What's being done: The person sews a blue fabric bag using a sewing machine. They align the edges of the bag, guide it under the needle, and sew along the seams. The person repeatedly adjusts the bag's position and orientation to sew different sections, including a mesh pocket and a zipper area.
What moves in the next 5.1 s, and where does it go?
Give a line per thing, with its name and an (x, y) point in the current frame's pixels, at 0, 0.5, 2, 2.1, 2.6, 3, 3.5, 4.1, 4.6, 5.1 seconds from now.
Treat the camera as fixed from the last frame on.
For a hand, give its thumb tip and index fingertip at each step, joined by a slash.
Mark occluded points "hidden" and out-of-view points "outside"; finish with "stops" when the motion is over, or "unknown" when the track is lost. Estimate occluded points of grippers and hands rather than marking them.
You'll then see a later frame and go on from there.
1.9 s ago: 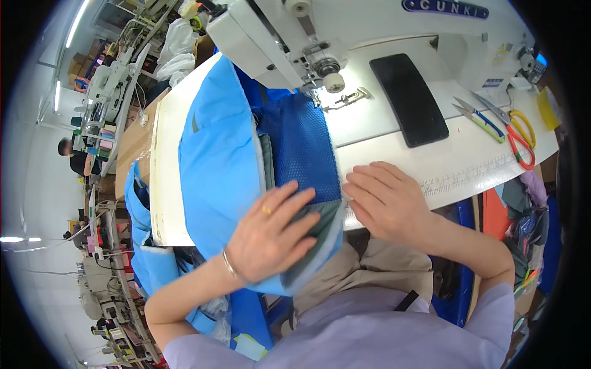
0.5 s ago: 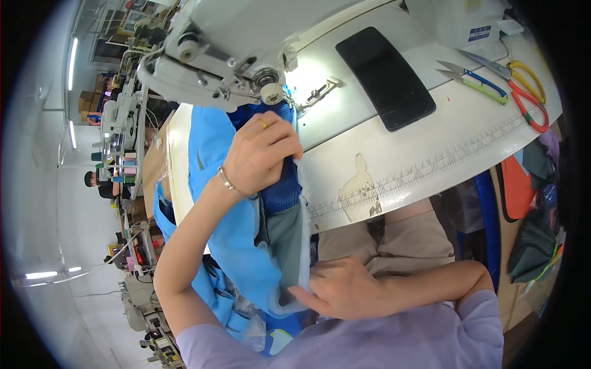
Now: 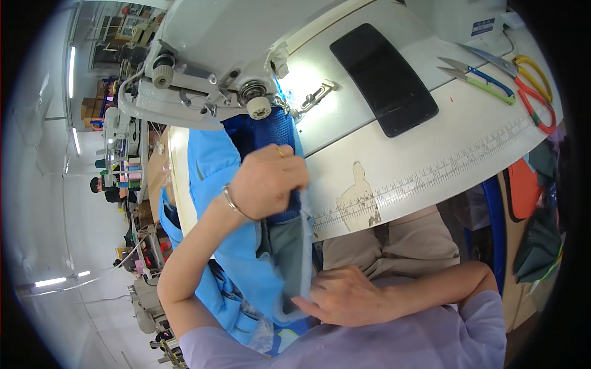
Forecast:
blue fabric bag with zipper and mesh pocket: (254, 220) (243, 200) (229, 185) (228, 181) (231, 179) (231, 181) (227, 156) (225, 160) (235, 168) (190, 184)
left hand: (283, 184)/(296, 184) (303, 208)/(312, 182) (299, 185)/(301, 176) (294, 183)/(296, 175) (308, 185)/(311, 170) (306, 190)/(317, 167) (292, 150)/(305, 129) (292, 165)/(304, 148) (220, 130)/(230, 114) (103, 163)/(114, 152)
right hand: (298, 303)/(312, 294) (319, 288)/(342, 290) (344, 198)/(323, 187) (340, 198)/(322, 185) (348, 200)/(337, 185) (353, 203)/(337, 185) (342, 167)/(322, 149) (338, 165)/(321, 151) (336, 147)/(315, 131) (304, 205)/(293, 187)

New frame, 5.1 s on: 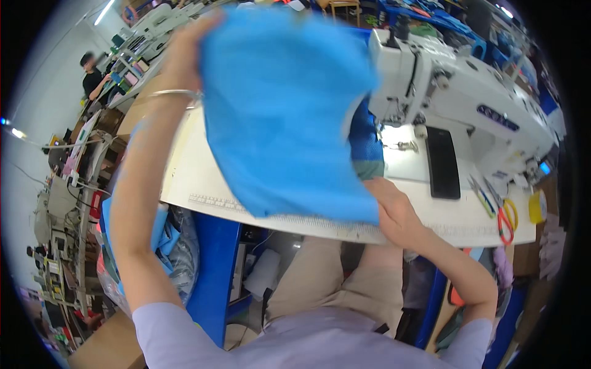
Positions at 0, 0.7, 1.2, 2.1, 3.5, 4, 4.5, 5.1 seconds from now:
blue fabric bag with zipper and mesh pocket: (288, 125) (323, 191) (303, 182) (352, 192) (355, 192) (342, 191) (345, 158) (324, 150)
left hand: (201, 22)/(210, 28) (240, 185)/(259, 167) (305, 110)/(306, 94) (345, 183)/(361, 185) (342, 163)/(355, 168) (342, 176)/(354, 176) (348, 190)/(378, 169) (345, 187)/(374, 168)
right hand: (362, 209)/(353, 192) (340, 272)/(342, 253) (314, 278)/(326, 291) (325, 302)/(341, 296) (337, 299)/(351, 295) (382, 227)/(374, 209) (385, 224)/(385, 211) (377, 226)/(376, 208)

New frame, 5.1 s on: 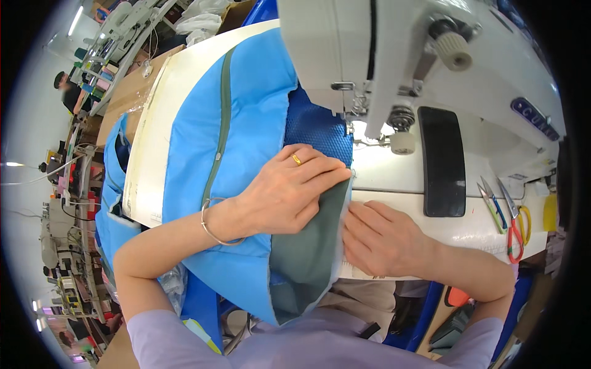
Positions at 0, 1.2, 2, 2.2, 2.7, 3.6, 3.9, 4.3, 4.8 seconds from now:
blue fabric bag with zipper and mesh pocket: (254, 171) (268, 193) (268, 188) (267, 183) (251, 182) (263, 222) (261, 241) (265, 257) (264, 237)
left hand: (308, 197)/(346, 171) (320, 158)/(346, 143) (319, 148)/(344, 142) (319, 145)/(345, 142) (174, 129)/(176, 121) (179, 190)/(188, 164) (332, 143)/(347, 151) (325, 221)/(326, 226) (144, 210)/(146, 215)
right hand: (350, 245)/(348, 225) (355, 227)/(347, 204) (357, 224)/(349, 196) (357, 225)/(349, 196) (352, 236)/(352, 214) (271, 341)/(270, 332) (270, 352)/(264, 345) (276, 368)/(283, 362) (288, 363)/(287, 351)

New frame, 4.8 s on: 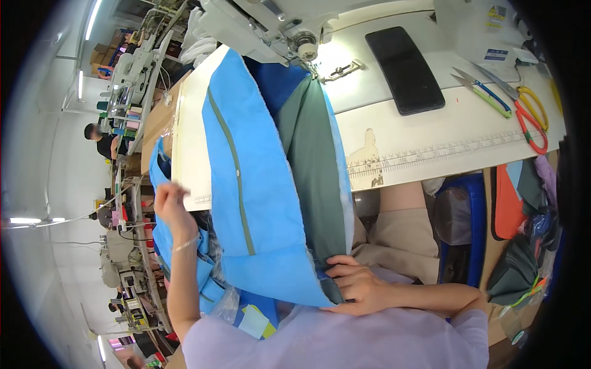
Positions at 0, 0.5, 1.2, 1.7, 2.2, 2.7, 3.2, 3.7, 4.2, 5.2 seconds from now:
blue fabric bag with zipper and mesh pocket: (280, 184) (285, 179) (276, 174) (271, 163) (273, 193) (272, 181) (266, 158) (263, 145) (264, 144) (262, 140)
left hand: (184, 191)/(186, 193) (254, 208)/(257, 204) (181, 164)/(187, 150) (284, 74)/(280, 70) (311, 146)/(328, 143) (313, 138)/(323, 141) (298, 187)/(297, 189) (308, 179)/(310, 180) (309, 164)/(312, 162) (309, 152)/(328, 131)
right hand: (323, 312)/(322, 299) (315, 320)/(317, 305) (318, 305)/(315, 291) (302, 292)/(314, 281) (312, 309)/(309, 303) (303, 318)/(307, 312) (309, 302)/(304, 293) (324, 216)/(317, 192) (335, 206)/(335, 197) (347, 203)/(340, 191)

